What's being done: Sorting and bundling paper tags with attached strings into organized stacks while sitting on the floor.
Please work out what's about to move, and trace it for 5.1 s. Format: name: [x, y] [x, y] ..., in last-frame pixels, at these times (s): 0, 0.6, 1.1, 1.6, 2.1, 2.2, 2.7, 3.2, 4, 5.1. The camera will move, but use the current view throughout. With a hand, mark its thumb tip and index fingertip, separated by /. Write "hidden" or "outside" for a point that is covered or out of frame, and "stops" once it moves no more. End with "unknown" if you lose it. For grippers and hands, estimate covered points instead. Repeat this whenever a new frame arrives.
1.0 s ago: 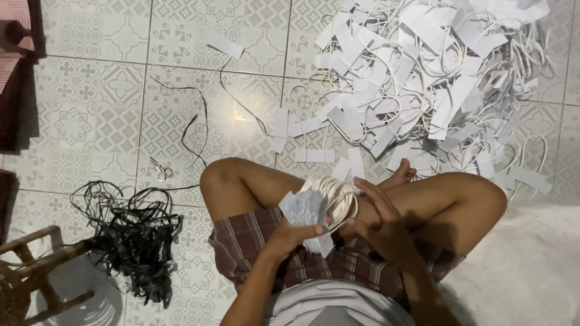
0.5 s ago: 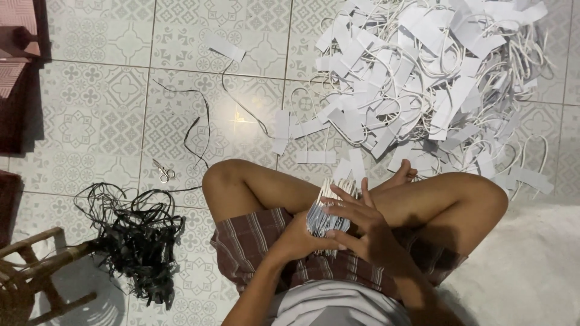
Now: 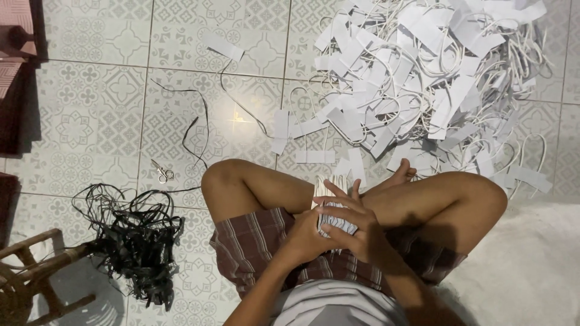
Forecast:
stack of white paper tags with string loops: [333, 213] [333, 220] [329, 231] [291, 201] [278, 191] [278, 191] [315, 198] [350, 219] [355, 267] [342, 256]
white paper tag with string loop: [306, 127] [306, 127] [306, 127] [306, 127] [308, 135] [310, 142] [422, 196] [381, 297] hidden hidden
left hand: [338, 230]/[335, 224] [346, 245]/[342, 218] [345, 250]/[349, 231] [289, 210]/[287, 196] [271, 203]/[282, 192] [271, 203]/[282, 191] [307, 215]/[316, 190] [333, 244]/[340, 212] [336, 282]/[354, 260] [314, 265]/[341, 254]
right hand: [321, 227]/[316, 212] [321, 226]/[316, 211] [301, 255]/[281, 204] [314, 155]/[313, 144] [315, 155]/[310, 139] [312, 160]/[310, 142] [392, 204]/[409, 176] [349, 277]/[367, 246] [371, 278]/[380, 218] [364, 245]/[355, 219]

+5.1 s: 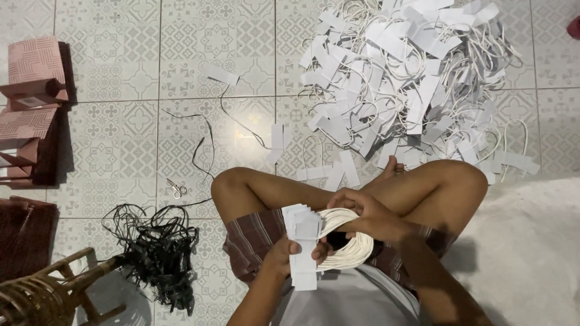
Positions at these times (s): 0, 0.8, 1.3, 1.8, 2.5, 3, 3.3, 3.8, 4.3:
stack of white paper tags with string loops: [321, 242] [290, 220] [249, 194] [266, 195] [300, 190] [311, 197] [315, 199] [304, 222] [266, 195]
white paper tag with string loop: [314, 172] [314, 172] [317, 184] [336, 180] [327, 202] hidden hidden hidden hidden
left hand: [294, 249]/[321, 240] [274, 224]/[290, 211] [230, 198]/[242, 188] [254, 204]/[268, 195] [323, 216]/[318, 203] [331, 229]/[318, 201] [333, 240]/[321, 200] [291, 258]/[311, 221] [253, 211]/[254, 184]
right hand: [341, 231]/[332, 208] [321, 197]/[309, 190] [317, 184]/[310, 171] [322, 183]/[327, 164] [325, 217]/[321, 205] [324, 237]/[322, 199] [325, 239]/[323, 207] [345, 210]/[342, 176] [354, 161]/[353, 156]

